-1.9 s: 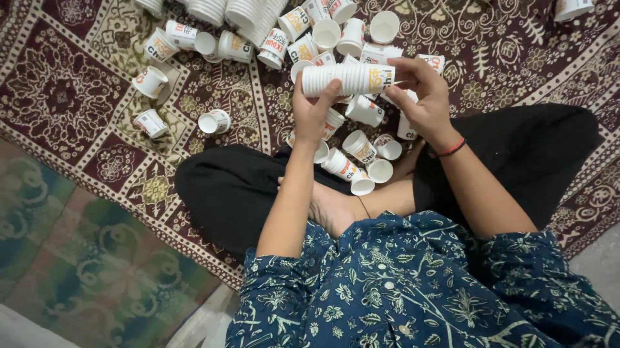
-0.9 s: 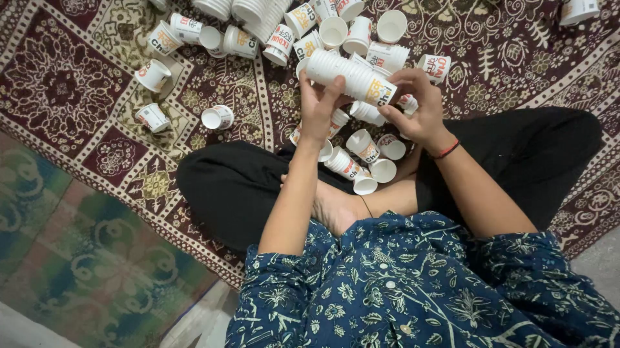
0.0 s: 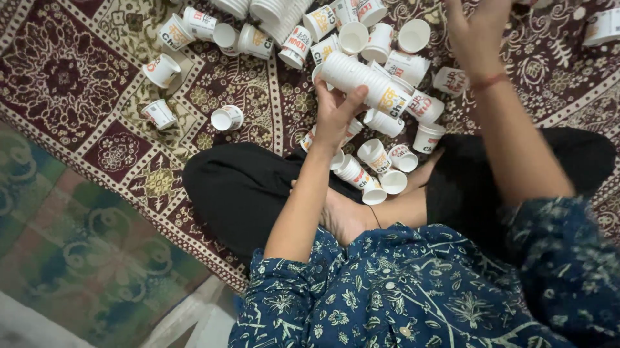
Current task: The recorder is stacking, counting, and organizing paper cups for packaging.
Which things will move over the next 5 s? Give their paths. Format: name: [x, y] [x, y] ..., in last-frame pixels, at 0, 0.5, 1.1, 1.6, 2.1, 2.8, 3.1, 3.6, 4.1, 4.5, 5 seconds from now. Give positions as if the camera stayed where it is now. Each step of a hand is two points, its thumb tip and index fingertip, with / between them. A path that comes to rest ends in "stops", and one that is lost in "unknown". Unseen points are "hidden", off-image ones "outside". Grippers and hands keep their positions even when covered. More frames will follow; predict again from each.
long stack of nested white paper cups: [366, 84] [366, 81] [343, 75] [352, 78] [351, 75] [335, 71] [341, 72] [352, 75] stops
white paper cup with yellow and black chai print: hidden hidden [411, 86] [388, 94] [385, 94] [405, 93] [396, 92] [387, 95] [389, 95] [382, 104] [384, 100]
left hand: [362, 89]/[337, 64] [362, 88]/[337, 63] [341, 81]/[312, 63] [364, 91]/[305, 56] [363, 90]/[303, 56] [348, 82]/[290, 60] [351, 83]/[293, 59] [362, 88]/[300, 57] [369, 95]/[309, 54] stops

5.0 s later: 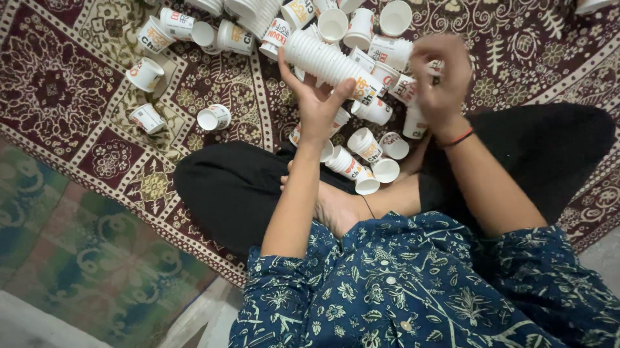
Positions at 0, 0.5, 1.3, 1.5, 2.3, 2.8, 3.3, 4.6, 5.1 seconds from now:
long stack of nested white paper cups: [331, 66] [334, 71] [333, 71] [333, 70] [321, 69] [327, 69] [333, 69] [335, 71] [345, 75]
white paper cup with red and black chai print: hidden hidden hidden [460, 13] [386, 83] [374, 90] [371, 88] [373, 88] [383, 95]
left hand: [350, 84]/[284, 49] [351, 89]/[286, 54] [350, 88]/[287, 54] [349, 87]/[287, 54] [337, 82]/[270, 60] [342, 84]/[274, 58] [348, 87]/[281, 56] [352, 92]/[286, 59] [359, 97]/[294, 61]
right hand: [412, 60]/[418, 51] outside outside/[517, 4] outside/[480, 2] [379, 101]/[388, 60] [361, 109]/[370, 69] [354, 105]/[368, 66] [457, 10]/[460, 4] unknown

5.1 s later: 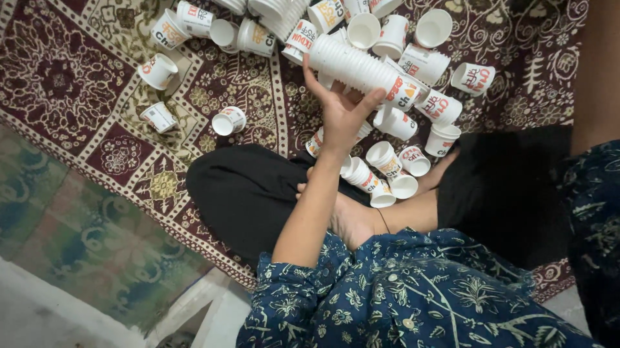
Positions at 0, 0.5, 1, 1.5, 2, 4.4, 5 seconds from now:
long stack of nested white paper cups: [363, 71] [357, 68] [350, 61] [353, 66] stops
white paper cup with red and black chai print: [403, 92] [399, 86] [386, 77] hidden hidden hidden hidden
white paper cup with yellow and black chai print: hidden hidden [407, 83] [397, 88] stops
left hand: [378, 94]/[309, 54] [372, 88]/[303, 53] [367, 83]/[293, 51] [370, 85]/[297, 51] [371, 86]/[299, 50] stops

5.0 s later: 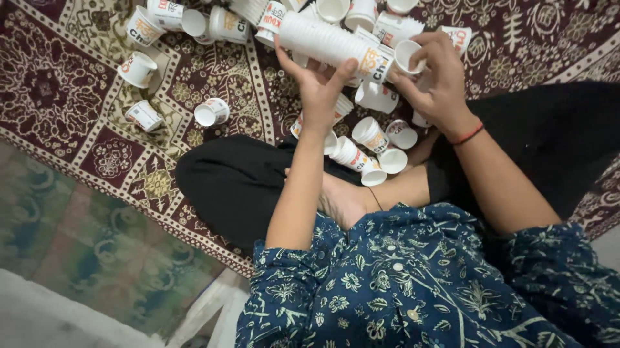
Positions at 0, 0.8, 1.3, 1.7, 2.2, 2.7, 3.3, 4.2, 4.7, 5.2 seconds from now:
long stack of nested white paper cups: [334, 46] [326, 51] [337, 55] [339, 59] [346, 62] [345, 61] [345, 55] [337, 55] [323, 50] [308, 46]
white paper cup with red lettering: [410, 57] [393, 72] [387, 73] [387, 74] [392, 79] hidden hidden hidden hidden hidden
left hand: [350, 66]/[280, 36] [349, 69]/[267, 41] [357, 73]/[271, 44] [358, 76]/[274, 43] [368, 84]/[283, 48] [374, 92]/[279, 57] [376, 87]/[291, 51] [358, 62]/[284, 48] [355, 57]/[277, 55] [334, 46]/[266, 51]
right hand: [393, 74]/[417, 61] [383, 87]/[391, 68] [377, 98]/[385, 62] [376, 91]/[381, 70] [379, 89]/[384, 73] [393, 75]/[382, 72] [386, 83]/[380, 72] [432, 60]/[402, 44] unknown

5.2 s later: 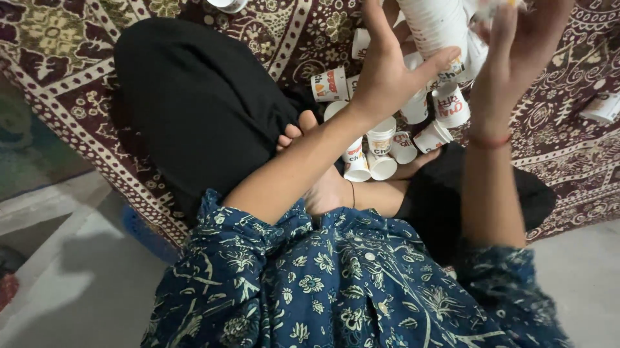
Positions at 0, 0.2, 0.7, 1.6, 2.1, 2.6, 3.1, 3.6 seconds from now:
long stack of nested white paper cups: [436, 27] [434, 24] [439, 34] [436, 38] [441, 41] [438, 46] [433, 45] [424, 39]
white paper cup with red and black chai print: [499, 6] [481, 69] [454, 73] [447, 73] [451, 76] [432, 88] [433, 83] [426, 81]
left hand: [454, 53]/outside [450, 43]/outside [451, 47]/outside [444, 53]/outside [438, 44]/outside [439, 53]/outside [433, 44]/[421, 7] [423, 42]/outside
right hand: outside [481, 90]/[506, 70] [448, 92]/[480, 72] [434, 91]/[476, 69] [449, 92]/[476, 66] [418, 99]/[457, 69] [456, 105]/[470, 65] unknown

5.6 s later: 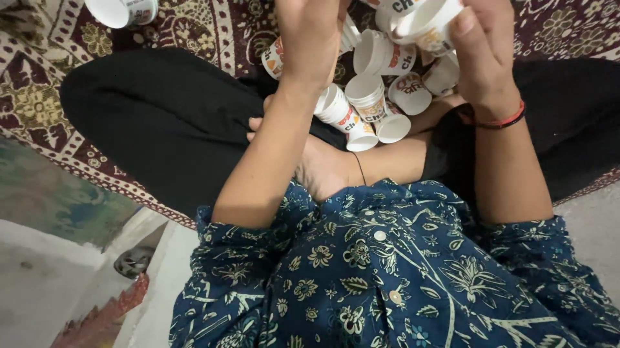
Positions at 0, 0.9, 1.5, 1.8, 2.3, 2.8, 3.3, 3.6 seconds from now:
long stack of nested white paper cups: hidden [394, 21] [432, 26] [451, 22] [442, 25] [429, 26] [425, 23] [422, 23]
left hand: outside outside/[366, 20] [424, 27]/outside [440, 32]/outside [433, 50]/outside [412, 114]/[421, 92] [404, 113]/[411, 84] [403, 112]/[407, 80]
right hand: [462, 22]/[427, 11] [420, 38]/outside [436, 31]/outside [457, 28]/outside [462, 53]/outside outside/[411, 2] [463, 2]/outside [458, 2]/outside

